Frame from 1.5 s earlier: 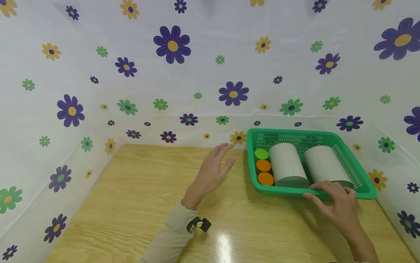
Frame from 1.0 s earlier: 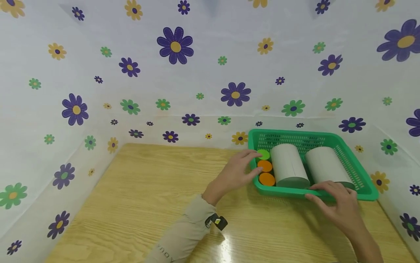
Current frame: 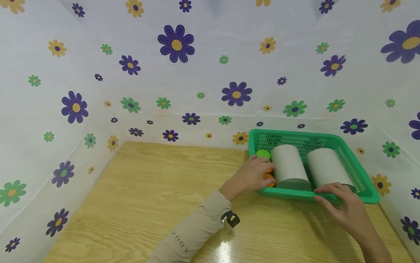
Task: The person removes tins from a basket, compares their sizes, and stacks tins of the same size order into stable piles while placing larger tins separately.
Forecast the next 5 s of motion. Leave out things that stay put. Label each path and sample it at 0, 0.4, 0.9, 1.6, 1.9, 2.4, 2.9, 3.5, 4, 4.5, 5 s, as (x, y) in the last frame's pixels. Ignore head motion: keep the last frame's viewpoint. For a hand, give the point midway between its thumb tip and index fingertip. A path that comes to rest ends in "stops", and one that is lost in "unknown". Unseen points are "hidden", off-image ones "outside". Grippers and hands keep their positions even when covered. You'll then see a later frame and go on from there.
small orange tin: (270, 172) hidden hidden hidden hidden (275, 168) (271, 164) (262, 163) (249, 158) (230, 155) (218, 152)
left hand: (274, 174) (274, 169) (274, 170) (271, 170) (272, 171) (274, 167) (272, 162) (265, 163) (253, 158) (235, 153) (223, 150)

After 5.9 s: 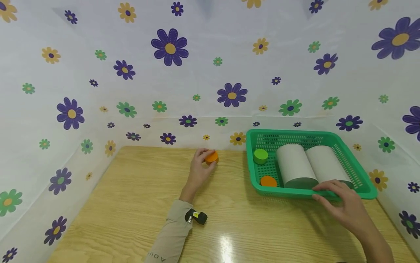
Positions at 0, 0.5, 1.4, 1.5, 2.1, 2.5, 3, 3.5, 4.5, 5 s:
left hand: (216, 156) (215, 158) (214, 159) (214, 159) (214, 155) (224, 155) (240, 160) (263, 169) (276, 179) (274, 177)

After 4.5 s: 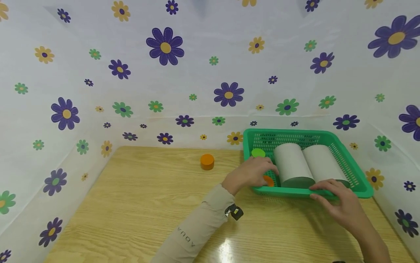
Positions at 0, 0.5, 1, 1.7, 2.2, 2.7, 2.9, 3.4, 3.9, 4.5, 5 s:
small orange tin: (268, 181) (270, 182) (270, 180) (269, 176) (267, 170) (264, 166) (261, 165) (247, 161) (231, 156) (219, 150) (209, 149)
left hand: (273, 179) (271, 177) (270, 178) (270, 175) (270, 170) (268, 166) (265, 164) (253, 161) (238, 155) (223, 149) (214, 148)

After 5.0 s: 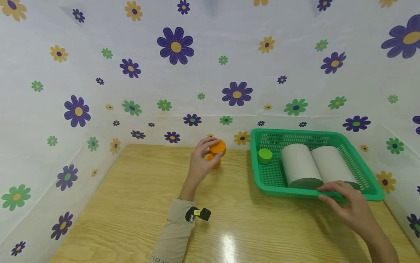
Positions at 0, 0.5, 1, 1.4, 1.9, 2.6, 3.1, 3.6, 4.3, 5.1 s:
left hand: (221, 148) (217, 150) (216, 151) (216, 152) (217, 153) (216, 151) (218, 150) (228, 149) (251, 149) (272, 148)

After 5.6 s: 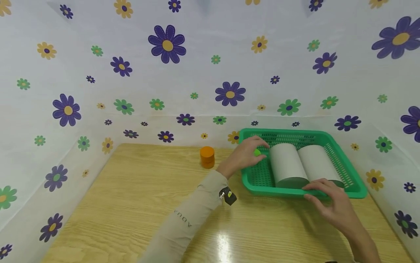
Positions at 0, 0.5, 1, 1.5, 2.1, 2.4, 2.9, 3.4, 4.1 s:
small green tin: (257, 153) hidden hidden hidden hidden (263, 157) (260, 155) (258, 153) (245, 147)
left hand: (266, 152) (266, 154) (262, 154) (259, 155) (263, 157) (263, 154) (262, 154) (261, 153) (249, 146)

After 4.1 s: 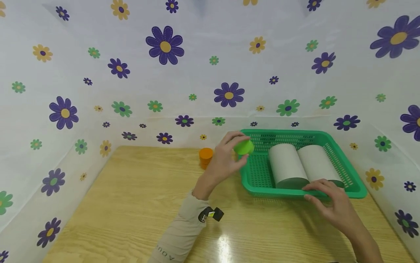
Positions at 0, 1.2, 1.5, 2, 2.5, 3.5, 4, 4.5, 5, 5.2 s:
small green tin: (244, 148) (212, 141) (207, 141) (205, 145) (206, 148) stops
left hand: (248, 147) (216, 140) (210, 141) (208, 144) (209, 146) (210, 147) (211, 144) (221, 144) (245, 149) (255, 150)

